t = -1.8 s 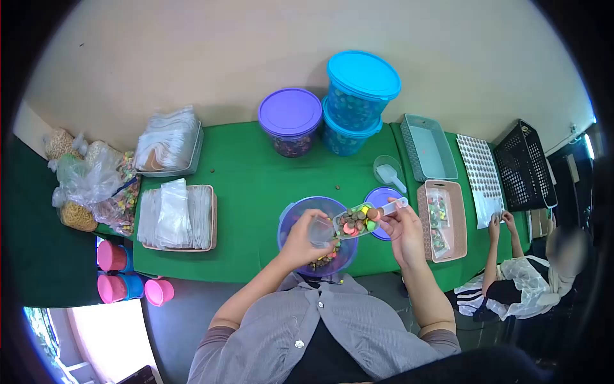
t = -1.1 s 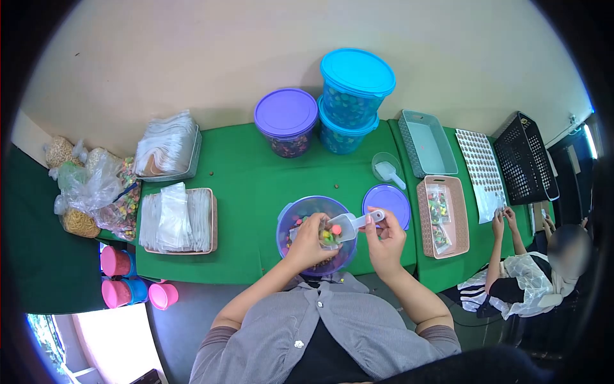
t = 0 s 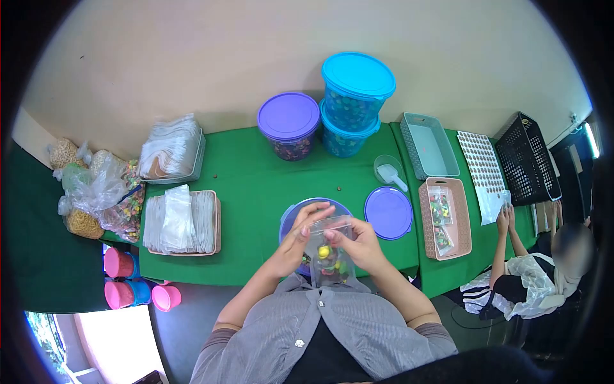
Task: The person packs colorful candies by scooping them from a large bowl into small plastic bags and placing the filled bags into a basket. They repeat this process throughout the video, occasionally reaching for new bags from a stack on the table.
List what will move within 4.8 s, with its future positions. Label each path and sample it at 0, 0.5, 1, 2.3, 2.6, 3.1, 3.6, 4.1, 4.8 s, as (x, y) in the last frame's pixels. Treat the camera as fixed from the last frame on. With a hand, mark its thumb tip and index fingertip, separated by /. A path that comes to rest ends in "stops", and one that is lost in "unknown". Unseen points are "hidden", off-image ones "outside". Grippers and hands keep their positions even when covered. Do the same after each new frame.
clear plastic scoop: hidden hidden (314, 245) (314, 245) (314, 245) (313, 244) (312, 243) (311, 242) (313, 227)
large purple candy bowl: (318, 237) (318, 237) (318, 237) (318, 237) (318, 237) (318, 237) (318, 237) (318, 237) (321, 212)
small clear zip bag: (330, 252) (326, 254) (418, 211) (440, 212) (440, 212) hidden hidden hidden hidden
small clear zip bag: (178, 217) (178, 217) (178, 217) (306, 209) (288, 234) (297, 232) (300, 234) (262, 214) (283, 202)
left hand: (310, 231)/(329, 209) (319, 237)/(320, 237) (240, 207)/(244, 204) (290, 234)/(284, 221) (286, 242)/(268, 217) (299, 250)/(286, 234) (310, 250)/(296, 209) (271, 211)/(256, 204) (291, 203)/(280, 194)
right hand: (330, 232)/(326, 223) (332, 238)/(330, 235) (446, 205)/(442, 201) (329, 227)/(322, 223) (314, 239)/(313, 227) (308, 251)/(302, 218) (303, 243)/(309, 213) (308, 227)/(302, 223) (334, 209)/(336, 207)

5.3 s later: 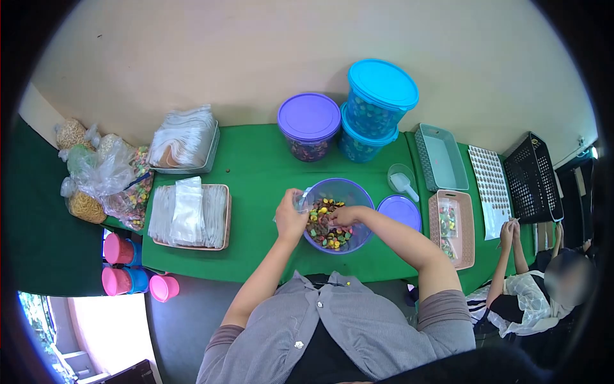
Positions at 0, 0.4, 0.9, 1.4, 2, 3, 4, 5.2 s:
clear plastic scoop: (326, 222) (324, 220) (353, 218) (376, 212) (352, 201) (331, 214) (375, 202) hidden
small clear zip bag: (299, 203) (295, 202) (295, 192) (347, 219) (338, 211) (267, 198) (347, 217) (313, 220)
left hand: (308, 203)/(299, 194) (305, 205)/(296, 195) (310, 190)/(287, 176) (354, 230)/(347, 206) (350, 222)/(339, 202) (280, 197)/(258, 183) (355, 228)/(347, 201) (303, 201)/(301, 199)
right hand: (330, 225)/(332, 228) (334, 217)/(335, 224) (371, 214)/(369, 218) (393, 214)/(392, 214) (363, 186)/(358, 182) (346, 191)/(342, 197) (410, 181)/(398, 184) (338, 211)/(341, 204)

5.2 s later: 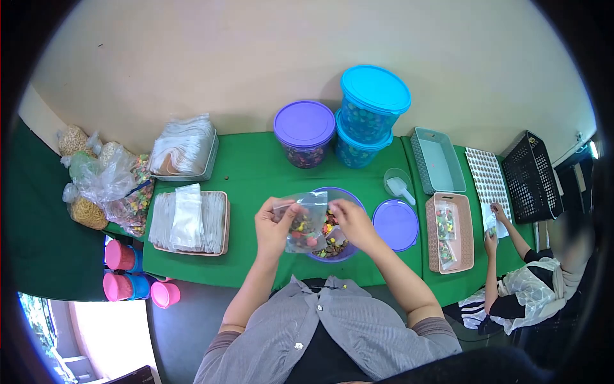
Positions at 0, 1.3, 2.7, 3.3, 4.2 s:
small clear zip bag: (304, 223) (456, 231) (444, 231) stops
small clear zip bag: (186, 216) (186, 216) (295, 233) (290, 225) (297, 232)
left hand: (296, 205)/(294, 203) (276, 200)/(282, 199) (283, 242)/(265, 215) (295, 243)/(287, 230) (320, 261)/(311, 222)
right hand: (332, 215)/(335, 209) (476, 226)/(472, 226) (294, 244)/(295, 241) (314, 234)/(300, 222) (303, 245)/(315, 242)

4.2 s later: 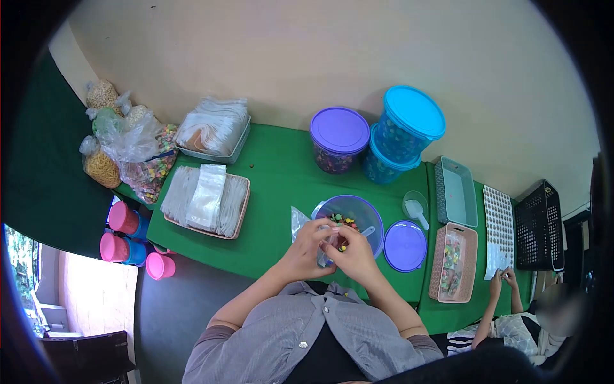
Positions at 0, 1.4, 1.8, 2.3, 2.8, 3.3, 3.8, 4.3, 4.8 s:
clear plastic scoop: (365, 233) (365, 233) (365, 233) (365, 233) (365, 233) (350, 244) (330, 229) (321, 233) (342, 228)
small clear zip bag: (312, 233) (313, 236) (317, 241) (314, 244) (320, 244) (293, 229) (296, 228) (293, 225) (289, 218)
left hand: (335, 264)/(338, 225) (328, 247)/(316, 223) (331, 248)/(325, 225) (340, 263)/(336, 229) (339, 258)/(331, 235) (313, 233)/(298, 211) (312, 233)/(299, 210) (312, 230)/(298, 208) (315, 220)/(291, 195)
right hand: (324, 245)/(335, 245) (329, 248)/(334, 238) (330, 250)/(330, 234) (323, 247)/(331, 246) (327, 243)/(337, 244) (360, 241)/(357, 235) (341, 232)/(340, 229) (328, 221)/(328, 226) (356, 219)/(352, 223)

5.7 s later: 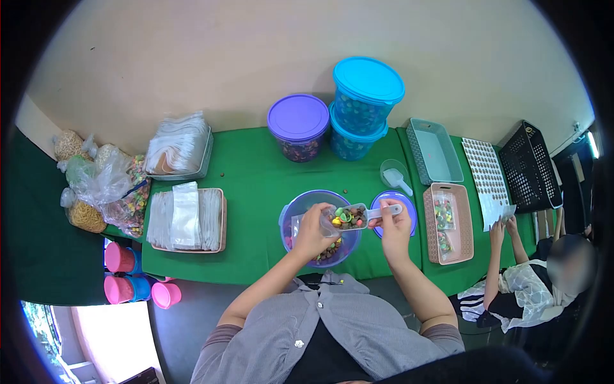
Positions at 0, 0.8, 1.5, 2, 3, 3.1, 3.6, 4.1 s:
clear plastic scoop: (357, 216) (323, 227) (323, 222) (346, 221) (361, 211) (358, 211) (351, 220) (359, 207)
small clear zip bag: (322, 223) (268, 211) (255, 213) (274, 216) (312, 220) (318, 224) (312, 227) (301, 218)
left hand: (339, 234)/(328, 206) (282, 219)/(264, 189) (273, 218)/(249, 188) (293, 221)/(274, 191) (324, 232)/(310, 204) (331, 236)/(319, 205) (332, 239)/(331, 209) (312, 217)/(298, 200)
right hand: (384, 203)/(380, 203) (326, 216)/(323, 218) (331, 206)/(329, 209) (367, 201)/(363, 205) (399, 193)/(391, 189) (396, 192)/(389, 189) (387, 199)/(381, 198) (389, 197)/(384, 195)

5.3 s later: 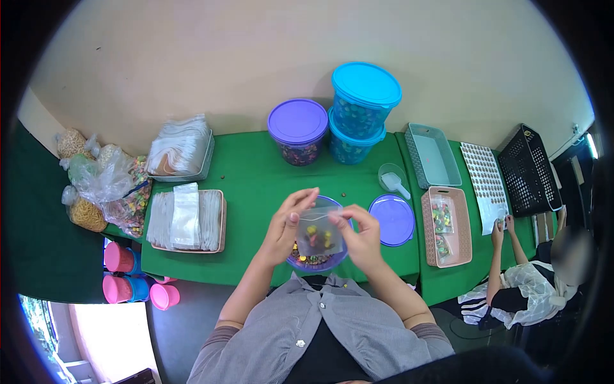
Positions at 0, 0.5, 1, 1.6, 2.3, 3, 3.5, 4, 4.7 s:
small clear zip bag: (319, 231) (330, 240) (360, 252) (406, 204) (435, 221) (452, 213) (450, 207) (454, 215) hidden
left hand: (298, 213)/(318, 193) (320, 222)/(323, 224) (344, 232)/(350, 231) (388, 211)/(391, 206) (427, 221)/(423, 201) (440, 233)/(441, 218) (445, 233)/(449, 218) (303, 194)/(293, 176) (189, 234)/(179, 224)
right hand: (332, 220)/(332, 217) (334, 223)/(331, 220) (366, 237)/(360, 236) (400, 207)/(416, 191) (425, 228)/(431, 213) (451, 217)/(456, 208) (447, 210)/(452, 202) (337, 172)/(341, 143) (197, 216)/(204, 216)

